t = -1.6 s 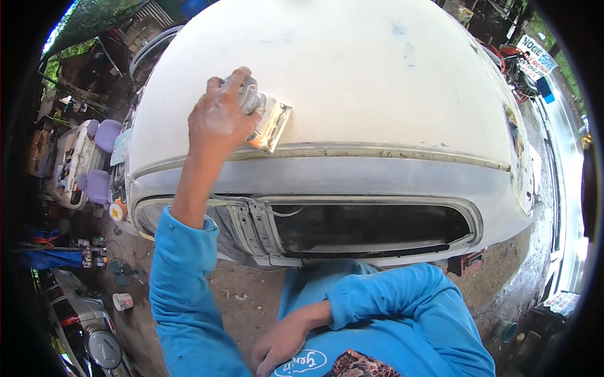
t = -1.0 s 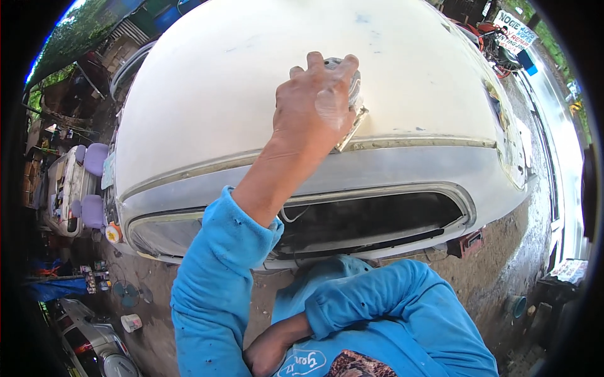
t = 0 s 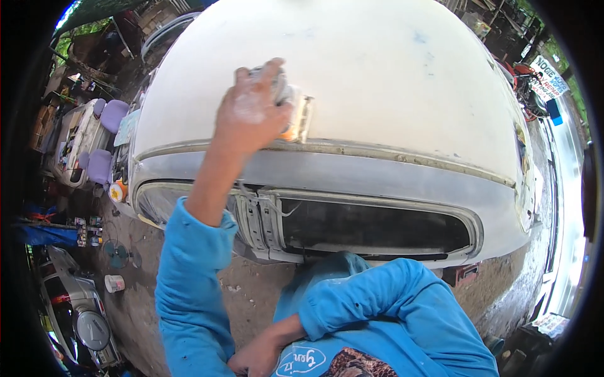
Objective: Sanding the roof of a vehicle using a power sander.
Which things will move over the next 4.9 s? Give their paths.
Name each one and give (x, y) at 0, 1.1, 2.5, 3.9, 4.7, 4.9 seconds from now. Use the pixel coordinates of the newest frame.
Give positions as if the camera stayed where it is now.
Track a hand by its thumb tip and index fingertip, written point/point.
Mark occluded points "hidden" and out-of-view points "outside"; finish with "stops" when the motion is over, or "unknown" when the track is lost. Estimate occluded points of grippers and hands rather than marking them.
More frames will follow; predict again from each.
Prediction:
orange and gray power sander: (284, 107) (197, 113) (318, 88) (351, 101) (324, 101) (334, 103)
left hand: (281, 103)/(274, 61) (191, 107)/(183, 78) (329, 87)/(313, 53) (385, 96)/(363, 58) (358, 81)/(332, 50) (371, 86)/(347, 52)
right hand: outside (269, 301)/(262, 299) (332, 67)/(313, 46) (388, 77)/(366, 45) (345, 62)/(329, 57) (358, 64)/(343, 60)

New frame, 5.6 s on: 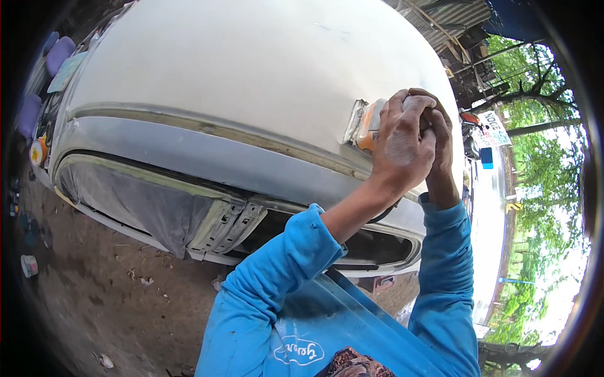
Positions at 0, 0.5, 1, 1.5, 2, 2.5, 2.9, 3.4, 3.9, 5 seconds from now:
orange and gray power sander: (379, 126) (368, 111) (366, 101) (352, 123) (361, 67) (321, 33) (224, 32) (356, 67) (281, 19) (296, 36)
left hand: (425, 128)/(428, 101) (415, 110)/(418, 86) (411, 92)/(412, 70) (388, 120)/(398, 93) (384, 46)/(380, 27) (338, 18)/outside (236, 10)/outside (366, 53)/(368, 28) (296, 7)/outside (309, 24)/outside
right hand: (429, 107)/(410, 90) (419, 91)/(399, 77) (414, 75)/(395, 64) (400, 99)/(378, 84) (417, 92)/(415, 80) (412, 109)/(418, 97) (399, 116)/(406, 99) (394, 117)/(400, 100) stops

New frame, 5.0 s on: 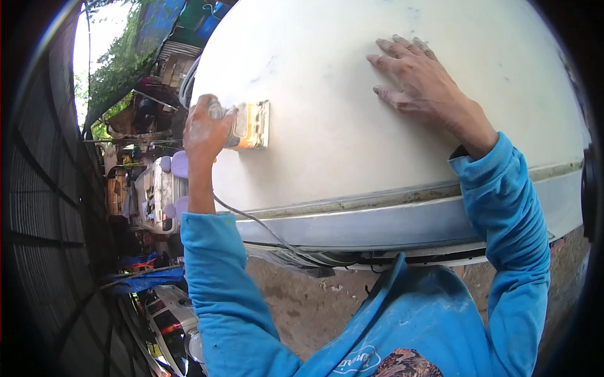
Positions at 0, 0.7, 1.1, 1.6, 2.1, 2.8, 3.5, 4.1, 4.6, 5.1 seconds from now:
orange and gray power sander: (241, 123) (259, 151) (239, 123) (246, 189) (257, 127) (274, 186) (259, 57) (218, 91) (197, 113) (275, 16)
left hand: (233, 113)/(213, 99) (247, 140)/(228, 118) (229, 114)/(211, 101) (237, 182)/(218, 163) (245, 117)/(226, 97) (263, 180)/(244, 154) (242, 46)/(232, 29) unknown
right hand: (382, 82)/(378, 52) (381, 84)/(375, 53) (385, 81)/(379, 52) (383, 82)/(377, 52) (384, 80)/(378, 50) (383, 84)/(376, 51) (364, 101)/(362, 66) (365, 107)/(361, 68) (372, 105)/(366, 69) (385, 100)/(375, 65)

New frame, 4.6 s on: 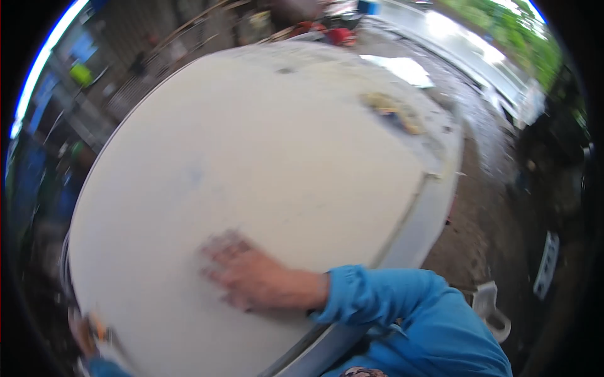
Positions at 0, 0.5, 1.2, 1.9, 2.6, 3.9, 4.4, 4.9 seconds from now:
orange and gray power sander: (96, 328) (115, 223) (88, 293) (90, 288) (131, 179) (147, 189) (113, 226) (109, 348)
left hand: (84, 314)/(76, 304) (110, 207)/(90, 193) (77, 282)/(65, 275) (79, 277)/(64, 269) (124, 159)/(109, 149) (143, 165)/(123, 147) (107, 207)/(90, 197) (97, 341)/(84, 338)
right hand: (228, 297)/(206, 268) (234, 293)/(211, 265) (254, 290)/(225, 266) (253, 288)/(221, 263) (242, 293)/(216, 268) (236, 295)/(211, 269) (239, 291)/(213, 266) (250, 281)/(217, 257)

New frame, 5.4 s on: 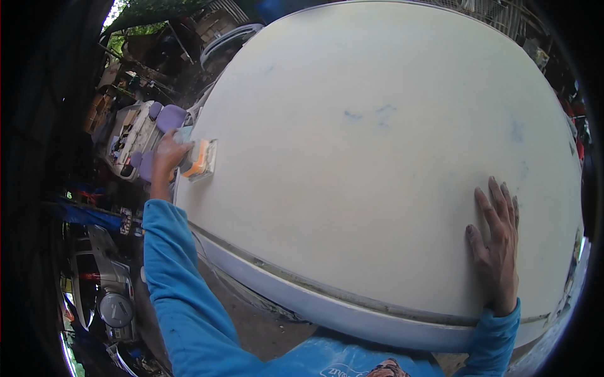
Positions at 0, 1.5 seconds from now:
orange and gray power sander: (196, 156) (215, 152)
left hand: (190, 143)/(175, 130) (209, 136)/(196, 120)

